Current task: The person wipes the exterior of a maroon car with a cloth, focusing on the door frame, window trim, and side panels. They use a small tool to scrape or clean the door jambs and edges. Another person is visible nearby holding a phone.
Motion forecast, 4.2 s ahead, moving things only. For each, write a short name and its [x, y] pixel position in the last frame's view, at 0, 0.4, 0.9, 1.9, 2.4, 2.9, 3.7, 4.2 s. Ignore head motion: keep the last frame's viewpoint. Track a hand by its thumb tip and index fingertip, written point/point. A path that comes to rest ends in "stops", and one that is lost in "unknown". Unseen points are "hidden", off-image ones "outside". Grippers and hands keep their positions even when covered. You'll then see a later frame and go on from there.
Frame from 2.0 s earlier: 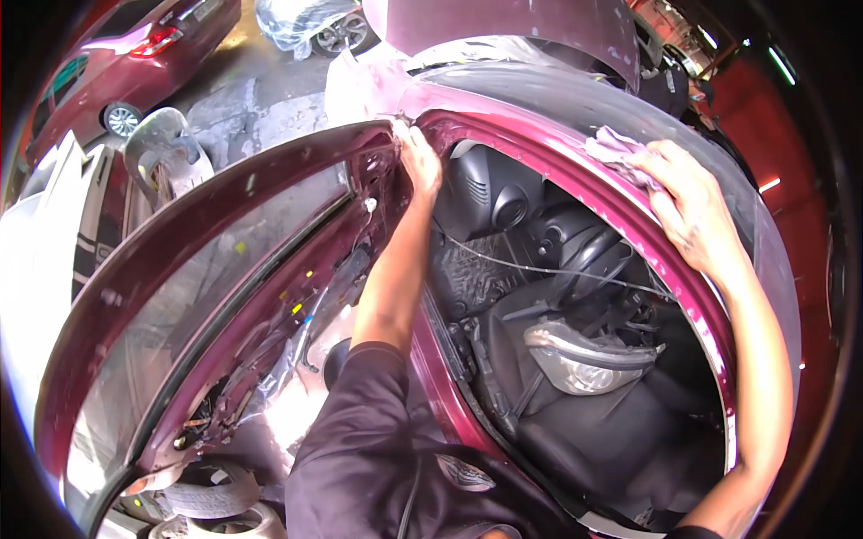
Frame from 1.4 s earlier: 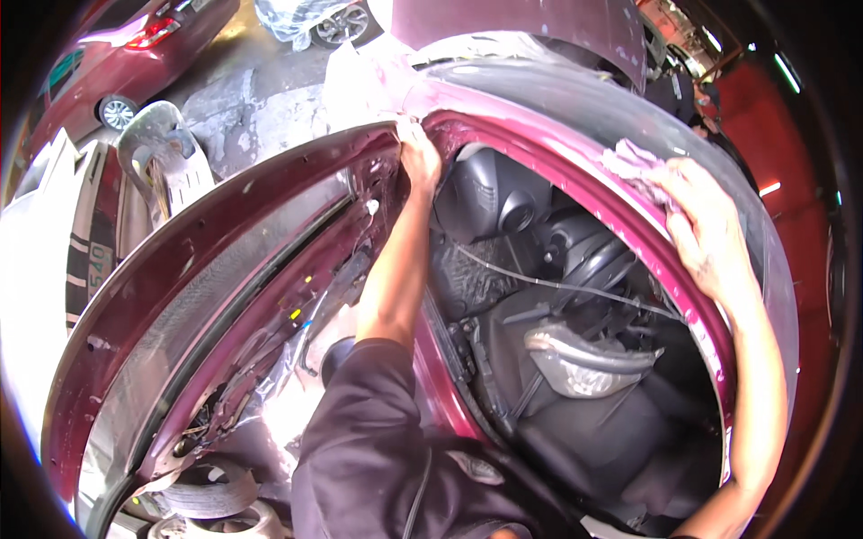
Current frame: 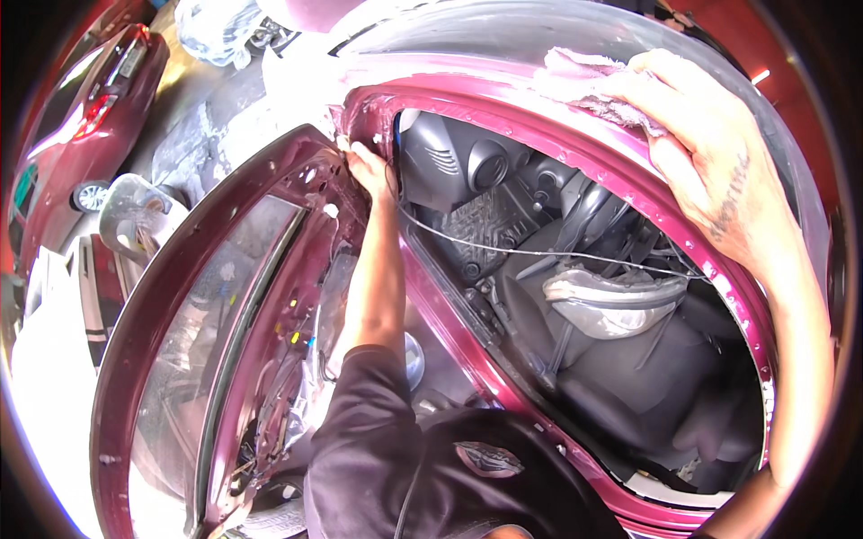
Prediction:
small gray and yellow sanding tool: [343, 141] [341, 142] [339, 143] [341, 144] [358, 101] [342, 116] [360, 100] [374, 88]
left hand: [352, 147]/[346, 143] [349, 141]/[341, 136] [347, 142]/[341, 142] [347, 144]/[340, 143] [374, 116]/[356, 101] [371, 118]/[357, 111] [385, 125]/[366, 106] [391, 105]/[373, 89]
right hand: [667, 137]/[626, 90] [678, 121]/[629, 75] [681, 134]/[633, 89] [684, 124]/[626, 83] [675, 117]/[623, 75] [679, 122]/[626, 77] [665, 116]/[614, 79] [662, 115]/[617, 80]

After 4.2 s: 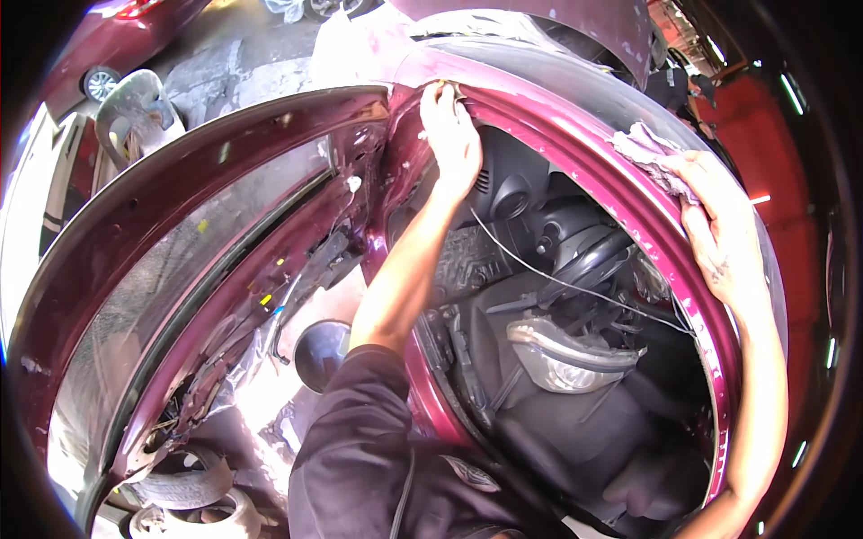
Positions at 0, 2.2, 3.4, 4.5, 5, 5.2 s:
pale purple cloth: [651, 156] [648, 149] [645, 148] [640, 148] stops
small gray and yellow sanding tool: [446, 89] [441, 72] [417, 78] [435, 100] [443, 103] [471, 107]
left hand: [454, 110]/[445, 89] [464, 72]/[455, 67] [437, 60]/[425, 76] [459, 118]/[446, 99] [462, 129]/[448, 109] [488, 134]/[475, 108]
right hand: [695, 204]/[676, 169] [682, 192]/[666, 158] [690, 195]/[669, 158] [683, 195]/[665, 157] stops

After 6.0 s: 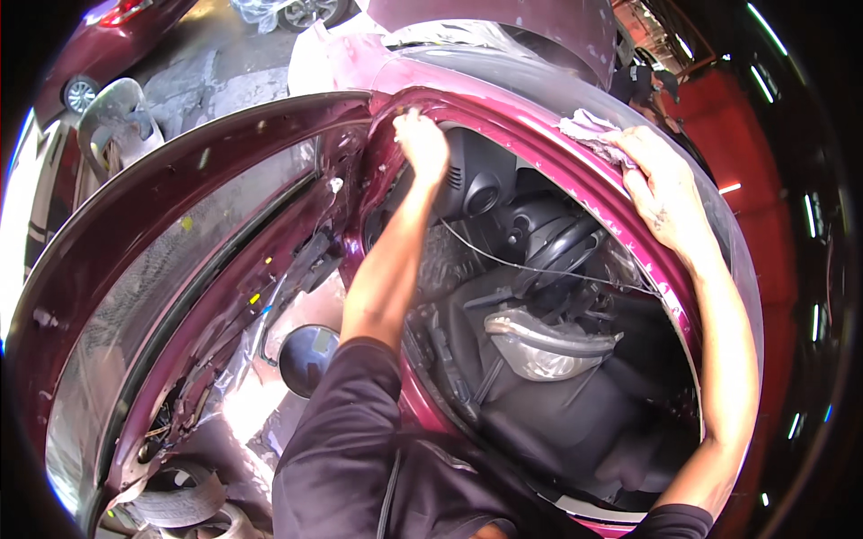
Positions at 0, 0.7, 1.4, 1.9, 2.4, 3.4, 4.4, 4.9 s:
small gray and yellow sanding tool: [409, 113] [422, 107] [435, 110] [401, 154] [391, 150] [399, 147] [401, 168] [393, 148]
left hand: [429, 120]/[420, 110] [428, 123]/[423, 111] [442, 136]/[436, 123] [399, 163]/[396, 159] [402, 164]/[392, 146] [402, 170]/[393, 151] [405, 188]/[400, 168] [401, 158]/[397, 145]

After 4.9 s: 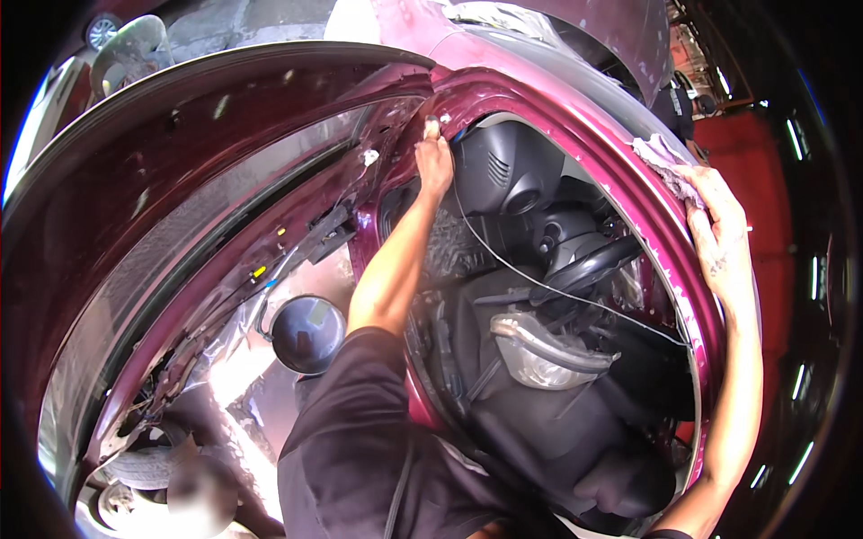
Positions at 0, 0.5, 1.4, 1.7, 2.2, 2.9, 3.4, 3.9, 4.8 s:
pale purple cloth: [663, 164] [662, 159] [663, 160] [661, 158] [662, 158] [658, 158] [658, 158] [648, 148] [643, 142]
small gray and yellow sanding tool: [433, 127] [443, 127] [467, 99] [484, 90] [468, 100] [479, 90] [487, 96] [561, 136] [585, 126]
left hand: [440, 139]/[437, 124] [449, 145]/[448, 130] [471, 120]/[461, 104] [480, 116]/[473, 96] [466, 116]/[457, 103] [474, 111]/[463, 97] [489, 112]/[477, 92] [545, 151]/[535, 123] [623, 171]/[592, 136]
right hand: [700, 211]/[682, 173] [695, 202]/[680, 167] [694, 205]/[681, 169] [693, 203]/[681, 168] [692, 204]/[679, 169] [689, 204]/[677, 169] [688, 202]/[676, 168] [682, 189]/[672, 158] [678, 175]/[666, 141]

